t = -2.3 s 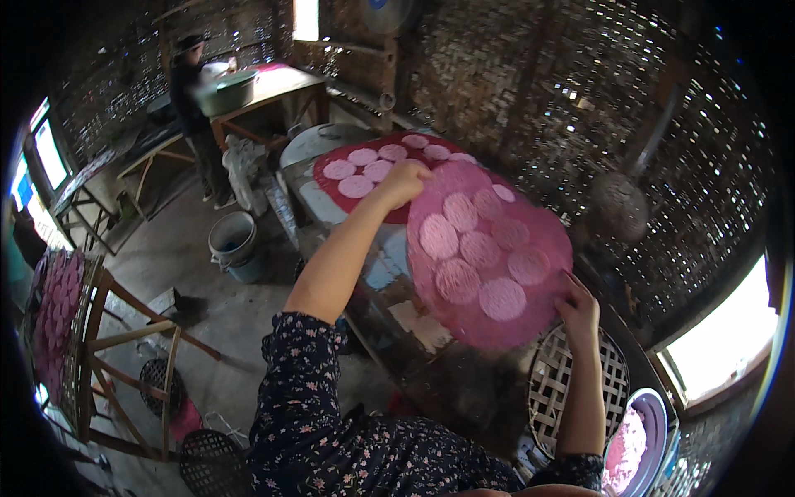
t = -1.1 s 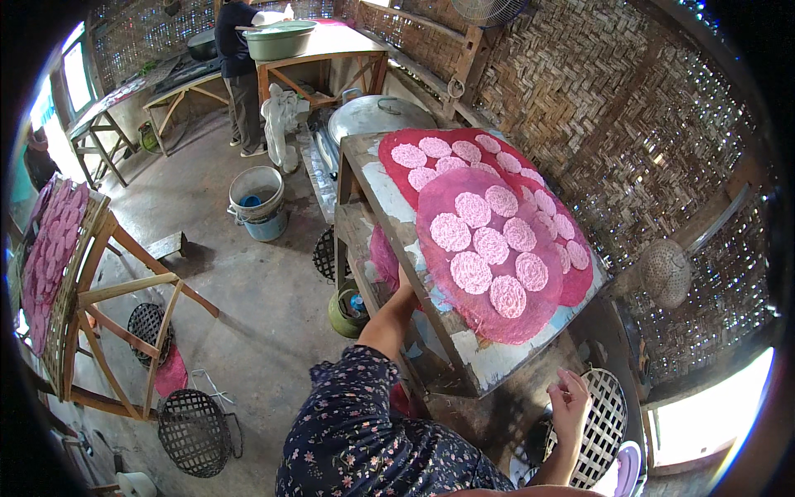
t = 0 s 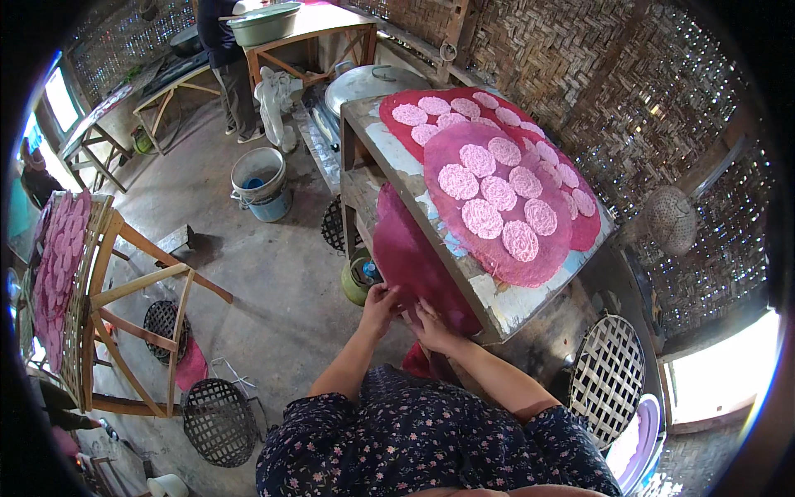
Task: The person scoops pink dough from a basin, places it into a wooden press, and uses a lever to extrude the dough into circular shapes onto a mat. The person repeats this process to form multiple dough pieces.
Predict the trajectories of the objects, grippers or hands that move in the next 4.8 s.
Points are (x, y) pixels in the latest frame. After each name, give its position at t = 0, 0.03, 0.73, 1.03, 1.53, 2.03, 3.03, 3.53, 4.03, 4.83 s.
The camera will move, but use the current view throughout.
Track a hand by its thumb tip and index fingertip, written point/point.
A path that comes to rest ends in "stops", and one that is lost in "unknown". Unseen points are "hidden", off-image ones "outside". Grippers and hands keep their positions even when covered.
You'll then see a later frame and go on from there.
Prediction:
round pink mesh mat: (416, 261) (416, 260) (537, 236) (623, 317) (596, 367) (679, 358) (606, 385) (592, 372) (588, 373) (618, 360)
dark pink mesh mat: (400, 242) (400, 242) (361, 311) (357, 249) (390, 263) hidden hidden hidden hidden hidden
left hand: (395, 288)/(390, 284) (398, 290)/(391, 283) (385, 254)/(373, 244) (399, 200)/(390, 190) (421, 178)/(412, 170) (413, 187)/(404, 179) (567, 395)/(577, 388) (622, 325)/(624, 301) (610, 290)/(606, 263) (607, 321)/(615, 285)
right hand: (407, 325)/(413, 301) (406, 321)/(414, 296) (617, 290)/(641, 264) (645, 378)/(666, 369) (620, 407)/(640, 406) (652, 397)/(663, 385) (590, 438)/(601, 427) (585, 430)/(588, 425) (589, 436)/(591, 434) (674, 366)/(672, 370)

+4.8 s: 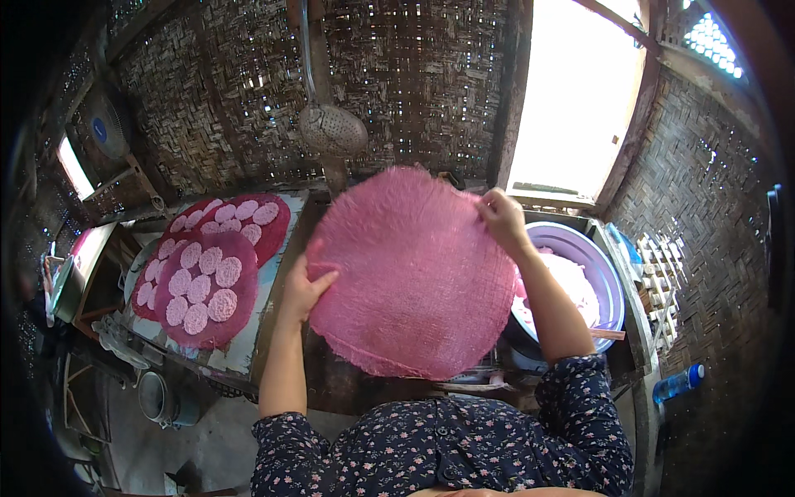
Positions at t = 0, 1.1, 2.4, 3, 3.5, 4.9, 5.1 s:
round pink mesh mat: (410, 273) (415, 303) stops
wooden dough press: (478, 379) (478, 379) (587, 350) (502, 319) (463, 298) (453, 316) (450, 308)
ring mold: hidden hidden (494, 366) (438, 342) stops
left hand: (337, 275)/(320, 243) (386, 313)/(374, 276) (466, 395)/(479, 388) (388, 280)/(428, 251) (361, 232)/(405, 211) (354, 258)/(386, 251) (347, 250)/(379, 245)
right hand: (477, 203)/(483, 206) (457, 273)/(473, 238) (569, 419)/(562, 384) (565, 360)/(509, 359) (523, 290)/(499, 343) (490, 321)/(494, 348) (483, 316)/(488, 336)

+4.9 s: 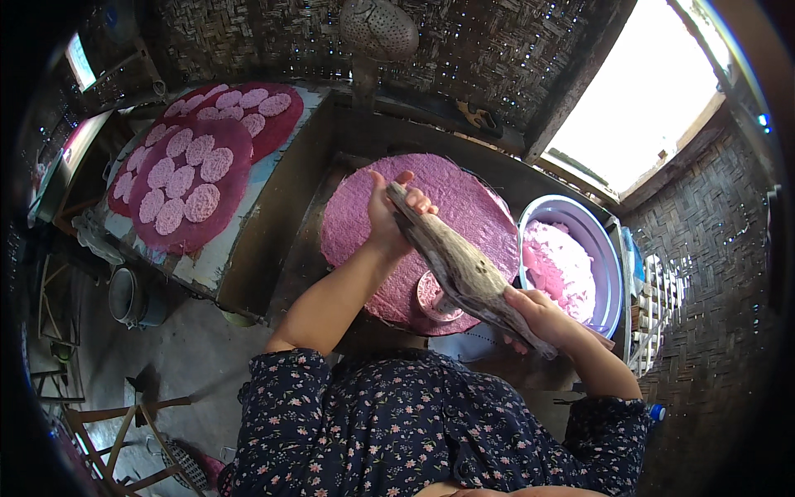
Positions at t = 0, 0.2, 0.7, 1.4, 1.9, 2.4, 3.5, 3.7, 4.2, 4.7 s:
wooden dough press: (465, 270) (463, 261) (494, 236) (252, 277) (248, 277) (251, 281) (357, 263) (345, 266) (363, 267) (523, 307)
ring mold: (441, 296) (441, 296) (441, 296) (440, 297) (419, 271) (396, 265) stops
left hand: (368, 173)/(409, 174) (361, 162)/(402, 165) (355, 147)/(431, 156) (277, 235)/(273, 236) (265, 240)/(268, 236) (259, 242)/(270, 237) (331, 232)/(364, 225) (310, 234)/(361, 238) (370, 274)/(372, 250) (493, 290)/(489, 272)
right hand: (506, 289)/(498, 318) (502, 282)/(495, 303) (536, 268)/(513, 296) (466, 287)/(473, 287) (452, 259)/(457, 261) (423, 254)/(431, 255) (406, 250)/(400, 237) (409, 251)/(398, 240) (412, 248)/(401, 228) (530, 326)/(535, 311)

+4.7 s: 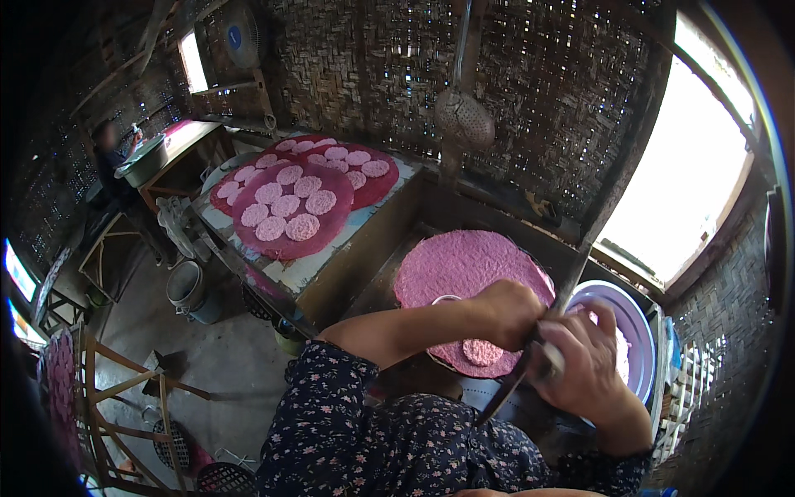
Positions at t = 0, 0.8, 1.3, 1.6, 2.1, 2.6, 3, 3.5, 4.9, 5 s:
wooden dough press: (540, 342) (599, 286) (504, 300) (487, 307) (505, 316) (529, 322) (557, 322) (588, 348) (567, 338) (568, 334)
wooden-handled spatula: (614, 409) (613, 416) (595, 412) (553, 406) (562, 401) (578, 405) (632, 369) (660, 334) (648, 351) (650, 348)
left hand: (524, 341)/(523, 326) (572, 284)/(562, 268) (481, 287)/(468, 269) (466, 302)/(454, 276) (490, 316)/(473, 288) (520, 321)/(506, 295) (563, 325)/(566, 306) (594, 345)/(598, 328) (575, 338)/(578, 323) (576, 332)/(579, 318)
right hand: (542, 356)/(544, 335) (588, 389)/(600, 381) (606, 417)/(606, 413) (565, 411)/(563, 409) (570, 405)/(568, 403) (587, 408)/(587, 413) (656, 386)/(641, 391) (661, 337)/(661, 329) (633, 354)/(638, 347) (645, 352)/(648, 345)

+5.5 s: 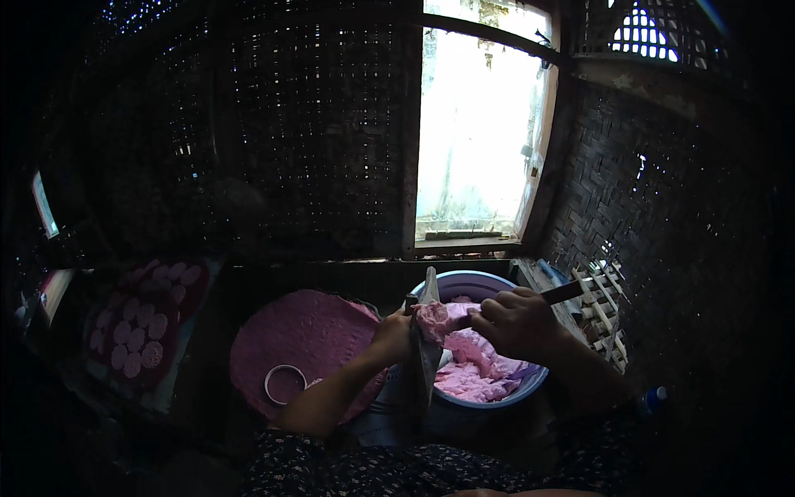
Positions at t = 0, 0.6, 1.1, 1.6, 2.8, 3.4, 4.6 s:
wooden dough press: (425, 340) (439, 343) (432, 337) (433, 339) (307, 328) (286, 357) (290, 347)
wooden-handled spatula: (487, 314) (460, 296) (471, 324) (475, 324) (508, 385) stops
left hand: (424, 341)/(421, 322) (435, 321)/(432, 304) (428, 318)/(423, 305) (437, 321)/(432, 311) (282, 315)/(284, 290) (285, 389)/(280, 355) (207, 300)/(237, 279)
right hand: (482, 326)/(484, 322) (484, 323)/(490, 318) (482, 340)/(490, 337) (483, 341)/(491, 334) (424, 347)/(362, 369) (309, 395)/(293, 319) (353, 336)/(348, 382)

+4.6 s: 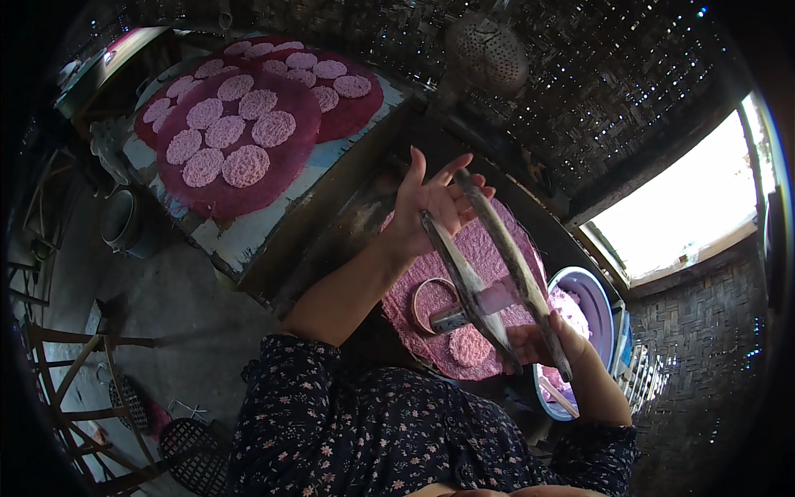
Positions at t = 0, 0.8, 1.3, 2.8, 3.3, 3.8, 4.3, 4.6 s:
wooden dough press: (494, 283) (482, 261) (470, 289) (268, 271) (280, 269) (285, 267) (422, 210) (458, 226)
ring mold: (436, 307) (436, 307) (436, 307) (430, 307) (434, 308) (416, 253) (422, 260) (422, 260)
left hand: (407, 148)/(471, 154) (390, 139)/(429, 153) (381, 165)/(413, 186) (295, 240)/(324, 238) (283, 253)/(315, 251) (317, 258)/(342, 240) (413, 232)/(409, 197) (375, 100)/(430, 101)
right hand: (557, 315)/(501, 339) (525, 303)/(505, 307) (507, 334)/(491, 338) (457, 307)/(465, 309) (462, 303)/(467, 304) (443, 252)/(447, 253) (475, 262)/(440, 277) (510, 254)/(469, 284)

